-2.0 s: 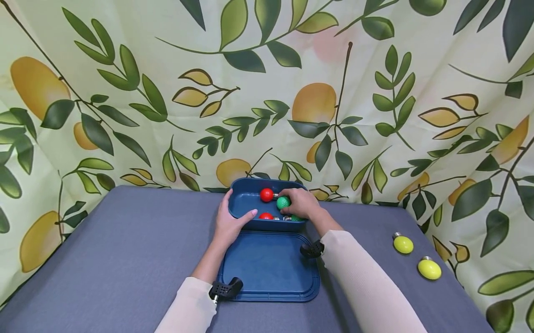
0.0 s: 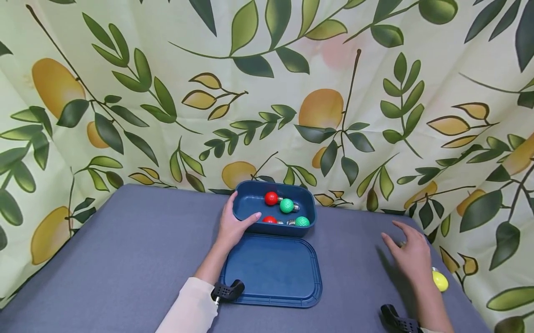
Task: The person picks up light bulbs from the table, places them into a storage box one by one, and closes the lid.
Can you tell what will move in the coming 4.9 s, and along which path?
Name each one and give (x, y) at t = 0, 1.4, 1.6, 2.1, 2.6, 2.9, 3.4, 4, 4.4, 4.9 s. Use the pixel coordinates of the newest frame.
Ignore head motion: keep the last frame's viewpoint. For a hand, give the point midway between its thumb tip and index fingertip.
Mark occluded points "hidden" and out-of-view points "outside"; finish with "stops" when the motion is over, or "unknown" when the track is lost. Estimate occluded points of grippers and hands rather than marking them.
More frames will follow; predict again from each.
yellow light bulb: hidden (376, 240) (370, 240) (360, 239) (356, 237) (352, 238) (344, 240) (335, 236) (325, 226) (304, 213)
right hand: (393, 229) (375, 237) (370, 238) (362, 238) (360, 237) (356, 239) (345, 241) (336, 238) (327, 228) (303, 214)

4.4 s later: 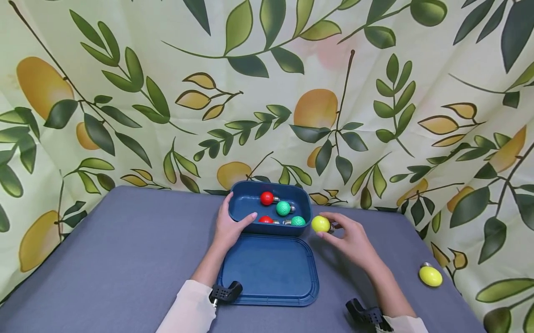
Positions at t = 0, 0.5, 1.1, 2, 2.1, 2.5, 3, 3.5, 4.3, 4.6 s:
yellow light bulb: (321, 225) (300, 212) (280, 212) stops
right hand: (323, 227) (299, 214) (280, 214) (276, 211) (276, 211) (280, 210) (319, 210) (375, 229) (421, 249) (427, 261)

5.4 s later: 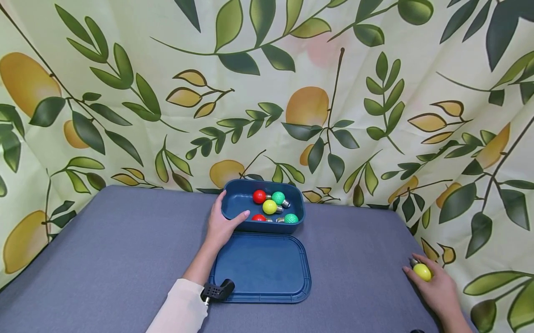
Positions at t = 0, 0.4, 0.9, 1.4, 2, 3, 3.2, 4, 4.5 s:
yellow light bulb: (421, 271) (410, 268) (383, 260) (351, 244) (325, 229) (320, 226) stops
right hand: (416, 265) (405, 262) (378, 255) (348, 239) (322, 226) (317, 222) (318, 220) (315, 225) (317, 228)

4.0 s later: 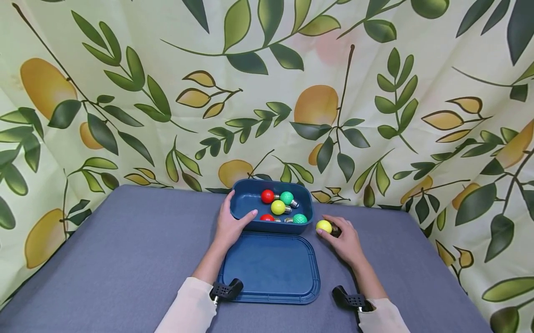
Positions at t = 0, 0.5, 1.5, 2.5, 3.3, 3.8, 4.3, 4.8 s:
yellow light bulb: (325, 228) (328, 229) (324, 202) (300, 199) stops
right hand: (324, 225) (326, 228) (324, 201) (300, 199) (297, 201) (309, 198) (323, 238) (317, 268)

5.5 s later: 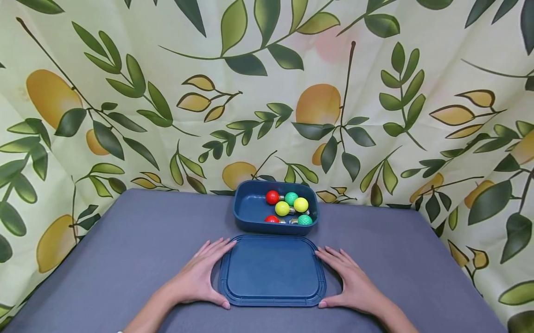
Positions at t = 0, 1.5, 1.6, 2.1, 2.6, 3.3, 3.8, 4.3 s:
blue box lid: (272, 270) (275, 224) (275, 215) (281, 213) (280, 203) (277, 202) stops
left hand: (236, 274) (213, 222) (215, 217) (243, 212) (248, 197) (250, 195) (248, 194) (245, 191)
right hand: (318, 279) (334, 237) (333, 233) (328, 212) (316, 202) (310, 199) unknown

